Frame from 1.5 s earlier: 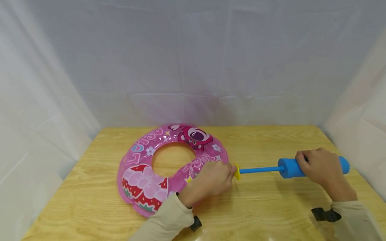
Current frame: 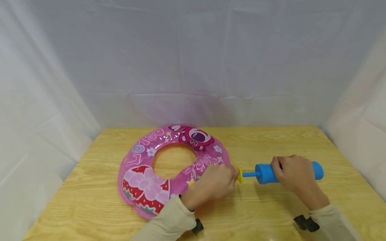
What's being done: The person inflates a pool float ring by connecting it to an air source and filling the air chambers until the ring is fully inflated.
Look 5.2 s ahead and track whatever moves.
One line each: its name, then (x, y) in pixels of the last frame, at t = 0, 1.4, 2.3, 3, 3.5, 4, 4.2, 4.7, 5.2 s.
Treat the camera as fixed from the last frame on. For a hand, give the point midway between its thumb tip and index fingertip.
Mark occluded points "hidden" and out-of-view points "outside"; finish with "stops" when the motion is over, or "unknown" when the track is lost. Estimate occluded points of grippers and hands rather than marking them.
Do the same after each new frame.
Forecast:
blue hand air pump with yellow nozzle: (267, 173) (252, 175) (268, 171) (282, 168) (288, 167) (293, 166) (293, 166) (292, 167) (285, 168)
right hand: (271, 165) (255, 166) (267, 157) (281, 155) (287, 154) (292, 152) (293, 152) (291, 154) (286, 157)

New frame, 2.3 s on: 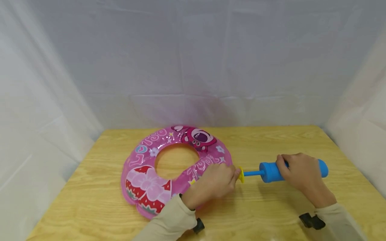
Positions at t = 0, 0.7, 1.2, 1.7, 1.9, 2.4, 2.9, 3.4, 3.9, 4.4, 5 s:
blue hand air pump with yellow nozzle: (271, 171) (286, 168) (292, 168) (297, 167) (297, 167) (296, 168) (289, 169) (283, 169) (278, 170) (271, 171) (263, 173)
right hand: (270, 158) (285, 156) (291, 155) (297, 153) (297, 152) (296, 155) (290, 158) (285, 161) (279, 161) (273, 162) (265, 164)

